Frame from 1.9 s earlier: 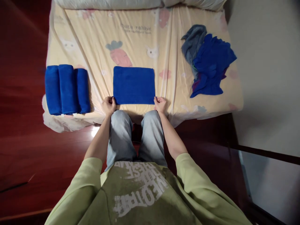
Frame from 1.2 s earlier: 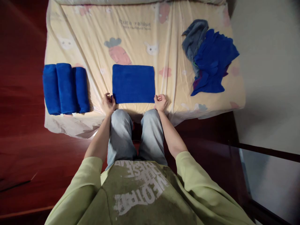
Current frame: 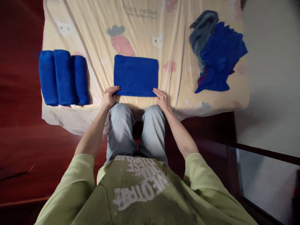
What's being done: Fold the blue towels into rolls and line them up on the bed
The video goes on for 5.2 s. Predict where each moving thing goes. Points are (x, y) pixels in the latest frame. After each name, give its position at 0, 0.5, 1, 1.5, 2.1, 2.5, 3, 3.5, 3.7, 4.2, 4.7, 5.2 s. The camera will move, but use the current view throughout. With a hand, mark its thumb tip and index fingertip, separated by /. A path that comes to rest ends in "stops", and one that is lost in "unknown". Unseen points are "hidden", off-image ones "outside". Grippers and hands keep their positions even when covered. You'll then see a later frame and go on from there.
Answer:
blue towel: (136, 76) (136, 81) (136, 81) (136, 83) (137, 83) stops
left hand: (116, 95)/(121, 90) (115, 98)/(119, 95) (116, 95)/(117, 94) (115, 90)/(114, 92) (114, 90)/(114, 92) (114, 90)/(113, 92) (114, 91)/(113, 93) (115, 91)/(114, 89) (116, 91)/(117, 91) (124, 98)/(121, 91) (117, 93)/(118, 90) (116, 90)/(115, 89)
right hand: (158, 97)/(151, 91) (159, 101)/(152, 97) (157, 98)/(155, 95) (158, 92)/(159, 98) (158, 91)/(157, 94) (158, 90)/(158, 94) (157, 90)/(158, 94) (158, 91)/(160, 92) (158, 92)/(158, 93) (151, 97)/(152, 94) (158, 98)/(153, 92) (160, 90)/(158, 90)

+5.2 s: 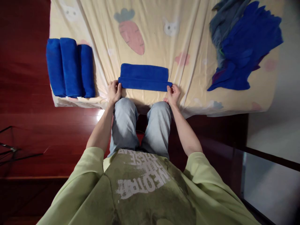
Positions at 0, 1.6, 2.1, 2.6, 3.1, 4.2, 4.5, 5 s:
blue towel: (145, 77) (144, 80) (144, 79) (144, 79) (144, 79) (143, 84) stops
left hand: (121, 83)/(120, 82) (121, 84)/(120, 82) (122, 84)/(122, 83) (128, 89)/(125, 83) (124, 85)/(122, 81) (119, 77)/(120, 78) stops
right hand: (168, 85)/(167, 85) (166, 85)/(167, 82) (166, 85)/(165, 83) (161, 91)/(159, 86) (165, 89)/(163, 85) (164, 85)/(168, 84) stops

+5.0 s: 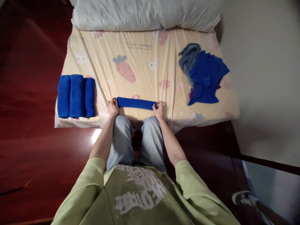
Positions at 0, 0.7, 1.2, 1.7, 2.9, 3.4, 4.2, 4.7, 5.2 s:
blue towel: (136, 104) (137, 103) (138, 110) (125, 128) (73, 94) (69, 99) stops
blue towel: (208, 75) (208, 75) (208, 75) (208, 75) (208, 75) (208, 75) (208, 75) (174, 98) (135, 123)
left hand: (116, 99)/(117, 99) (122, 104)/(125, 99) (120, 115)/(124, 109) (108, 149)/(113, 144) (69, 121)/(72, 113) (125, 124)/(120, 116) (125, 117)/(122, 117) stops
right hand: (154, 105)/(155, 103) (152, 108)/(148, 102) (156, 106)/(152, 101) (136, 109)/(133, 107) (73, 113)/(60, 103) (131, 130)/(130, 127) unknown

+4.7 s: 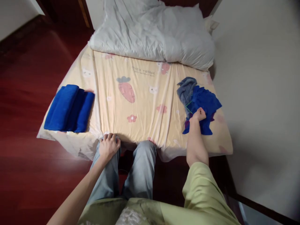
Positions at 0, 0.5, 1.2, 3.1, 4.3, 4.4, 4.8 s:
blue towel: (170, 123) (127, 144) (127, 158) (82, 178) (145, 129) (147, 128) (141, 122)
left hand: (117, 138)/(116, 138) (116, 140)/(115, 138) (94, 216)/(97, 200) unknown

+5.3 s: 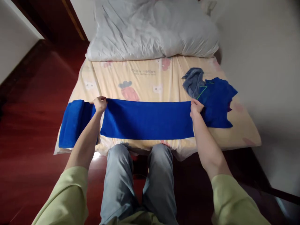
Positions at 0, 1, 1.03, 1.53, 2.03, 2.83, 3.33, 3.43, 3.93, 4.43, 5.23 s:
left hand: (106, 100)/(106, 98) (123, 106)/(116, 101) (122, 106)/(116, 101) (111, 141)/(111, 132) (103, 138)/(108, 134) (120, 126)/(116, 119) (118, 126)/(111, 119) (118, 126)/(112, 119) (125, 112)/(120, 105) (123, 109)/(119, 104) (121, 107)/(114, 102)
right hand: (190, 101)/(192, 99) (178, 106)/(183, 103) (179, 106)/(183, 103) (194, 139)/(194, 138) (197, 138)/(196, 139) (169, 124)/(172, 118) (183, 123)/(188, 118) (183, 122)/(188, 118) (182, 122)/(188, 118) (181, 120)/(186, 116) (183, 109)/(185, 104)

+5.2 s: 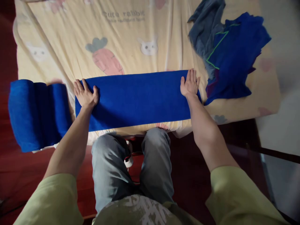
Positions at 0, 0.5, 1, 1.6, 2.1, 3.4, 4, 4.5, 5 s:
blue towel: (138, 99) (139, 98) (136, 99) (136, 101) (132, 101) (139, 101) (140, 100) (140, 99) (141, 94)
left hand: (95, 85)/(84, 79) (95, 86)/(82, 79) (96, 114)/(90, 104) (94, 121)/(87, 111) (94, 129)/(88, 118) (131, 86)/(132, 84) (140, 71)/(136, 75) (144, 66)/(139, 69) (134, 10)/(133, 9)
right hand: (184, 77)/(188, 69) (186, 76)/(191, 70) (185, 98)/(187, 89) (188, 99)/(192, 91) (139, 133)/(138, 133) (144, 121)/(144, 127) (145, 122)/(145, 127) (150, 119)/(145, 128) (180, 127)/(167, 134)

